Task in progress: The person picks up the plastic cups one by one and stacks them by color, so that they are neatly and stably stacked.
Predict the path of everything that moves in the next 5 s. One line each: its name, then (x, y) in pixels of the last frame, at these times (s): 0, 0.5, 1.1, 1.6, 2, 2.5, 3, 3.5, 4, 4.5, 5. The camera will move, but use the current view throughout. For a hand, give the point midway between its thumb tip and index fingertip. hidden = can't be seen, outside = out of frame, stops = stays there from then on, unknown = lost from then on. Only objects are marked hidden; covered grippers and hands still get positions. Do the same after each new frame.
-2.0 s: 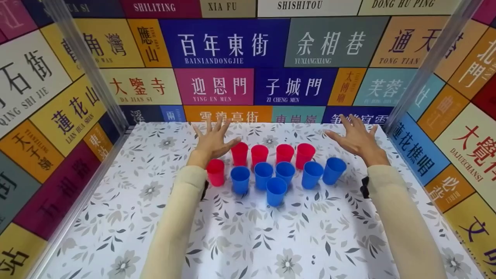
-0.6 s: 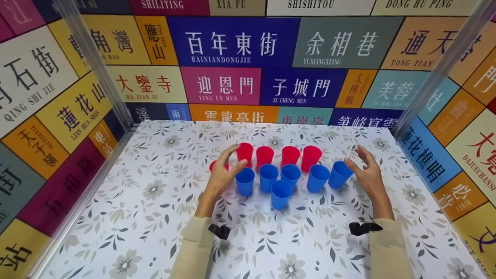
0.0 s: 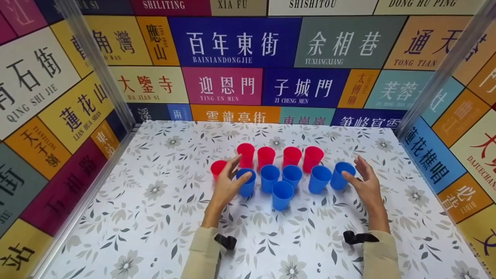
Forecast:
blue plastic cup: (246, 182) (246, 182) (246, 181) (248, 179) (248, 165) (268, 150) (297, 144) (316, 145) (331, 146) (340, 149) (345, 156)
left hand: (251, 159) (252, 166) (251, 171) (254, 169) (256, 156) (275, 141) (306, 134) (323, 133) (338, 135) (347, 139) (351, 145)
right hand: (356, 160) (350, 165) (346, 165) stops

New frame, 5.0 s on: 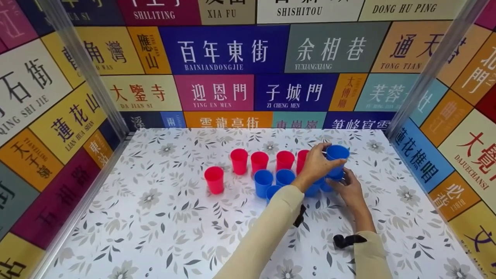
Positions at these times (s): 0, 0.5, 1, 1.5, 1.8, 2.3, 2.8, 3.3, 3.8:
blue plastic cup: (336, 158) (334, 172) stops
left hand: (342, 147) (341, 150) (334, 147) (309, 139) (295, 146) (268, 160) (261, 167) (263, 171) (266, 173)

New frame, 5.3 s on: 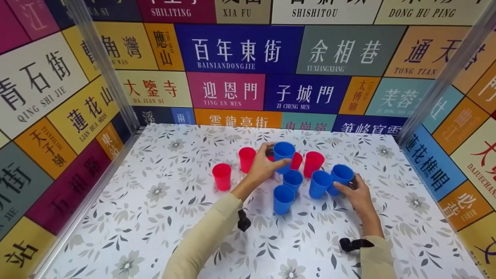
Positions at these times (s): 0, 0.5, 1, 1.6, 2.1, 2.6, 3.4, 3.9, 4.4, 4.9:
blue plastic cup: (283, 157) (309, 149) (334, 146) (343, 153) (348, 158) (344, 171) stops
left hand: (288, 148) (313, 138) (339, 137) (348, 144) (353, 151) (346, 148) (313, 146) (301, 165) (291, 180) (291, 188)

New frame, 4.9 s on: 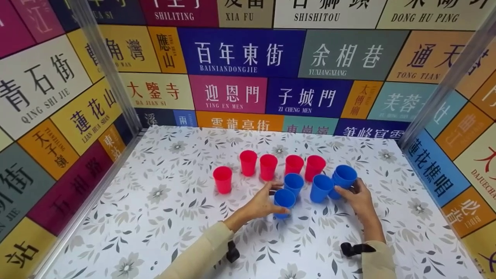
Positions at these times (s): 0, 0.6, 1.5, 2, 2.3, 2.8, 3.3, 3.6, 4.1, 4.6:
blue plastic cup: (284, 203) (284, 202) (293, 180) (307, 167) (316, 162) (337, 153) (349, 153) (350, 156) (350, 162) (346, 172)
left hand: (291, 192) (290, 193) (299, 171) (314, 157) (323, 152) (345, 142) (357, 142) (358, 145) (358, 151) (345, 147)

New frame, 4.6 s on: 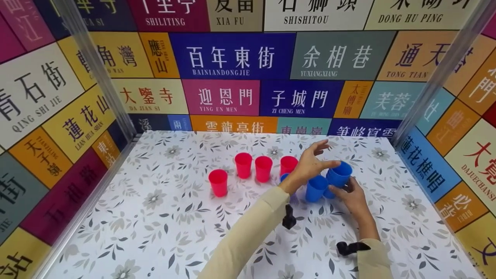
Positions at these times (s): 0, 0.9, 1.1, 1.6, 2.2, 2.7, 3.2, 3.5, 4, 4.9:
blue plastic cup: (284, 178) (284, 178) (284, 178) (284, 178) (287, 187) (288, 186) (291, 183) (295, 178) (303, 166) (334, 150)
left hand: (338, 147) (304, 162) (297, 167) (291, 174) (291, 176) (295, 178) (299, 175) (303, 170) (309, 157) (341, 141)

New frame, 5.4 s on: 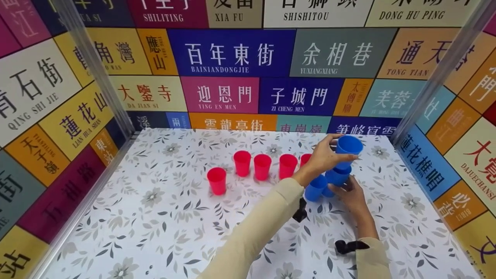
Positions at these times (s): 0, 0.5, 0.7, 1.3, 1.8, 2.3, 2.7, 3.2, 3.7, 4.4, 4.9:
blue plastic cup: (347, 150) (346, 158) (341, 166) stops
blue plastic cup: (315, 188) (315, 188) (315, 188) (315, 188) (315, 188) (315, 188) (315, 186) (315, 186) (314, 186) (322, 169) (333, 153)
left hand: (354, 141) (354, 145) (350, 144) (334, 146) (321, 159) (314, 170) (316, 177) (320, 177) (321, 177) (328, 160) (339, 144)

